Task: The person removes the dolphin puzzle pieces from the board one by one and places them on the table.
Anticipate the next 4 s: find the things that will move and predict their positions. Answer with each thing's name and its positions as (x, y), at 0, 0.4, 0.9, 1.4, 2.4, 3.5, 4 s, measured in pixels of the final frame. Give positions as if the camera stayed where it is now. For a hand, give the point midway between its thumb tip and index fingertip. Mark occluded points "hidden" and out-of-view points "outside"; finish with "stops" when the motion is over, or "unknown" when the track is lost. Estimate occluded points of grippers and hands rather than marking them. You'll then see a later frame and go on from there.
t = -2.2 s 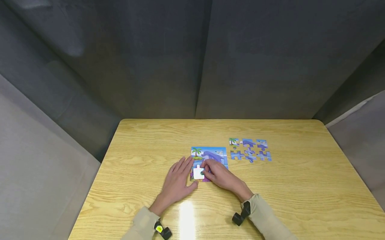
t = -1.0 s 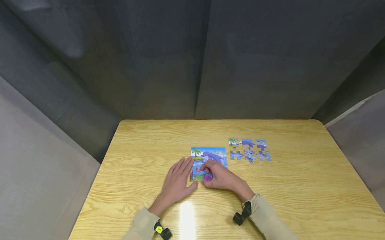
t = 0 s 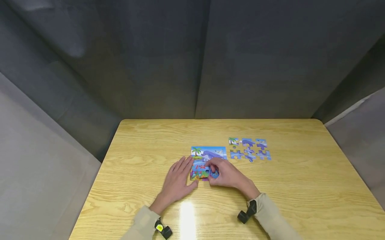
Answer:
puzzle piece with green coral and red fish: (203, 171) (212, 169) (225, 168) (235, 168) stops
right hand: (213, 171) (221, 168) (233, 167) (243, 168) stops

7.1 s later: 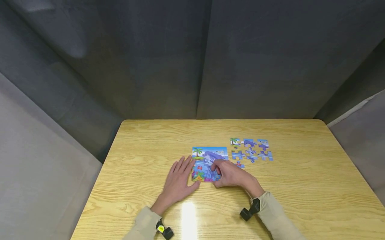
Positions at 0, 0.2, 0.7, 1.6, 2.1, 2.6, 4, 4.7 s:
puzzle piece with pink coral: (210, 176) (210, 176) (211, 177) (212, 176) (219, 174) (227, 173) (244, 169) (253, 168)
right hand: (219, 176) (220, 176) (220, 176) (221, 176) (227, 174) (236, 172) (252, 168) (260, 168)

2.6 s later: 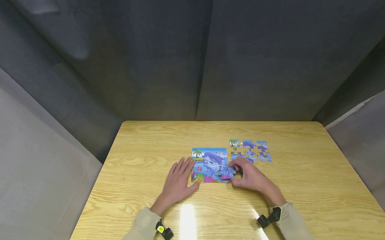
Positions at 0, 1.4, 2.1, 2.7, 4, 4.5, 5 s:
puzzle piece with pink coral: (226, 173) (243, 170) (252, 169) (253, 170) stops
right hand: (235, 173) (252, 169) (259, 169) (260, 170) (261, 167) (239, 168) unknown

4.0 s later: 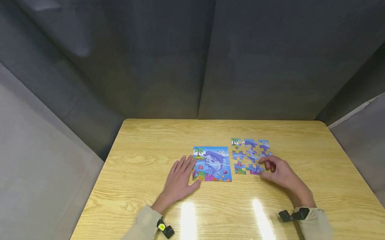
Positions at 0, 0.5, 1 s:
right hand: (263, 167) (241, 167) unknown

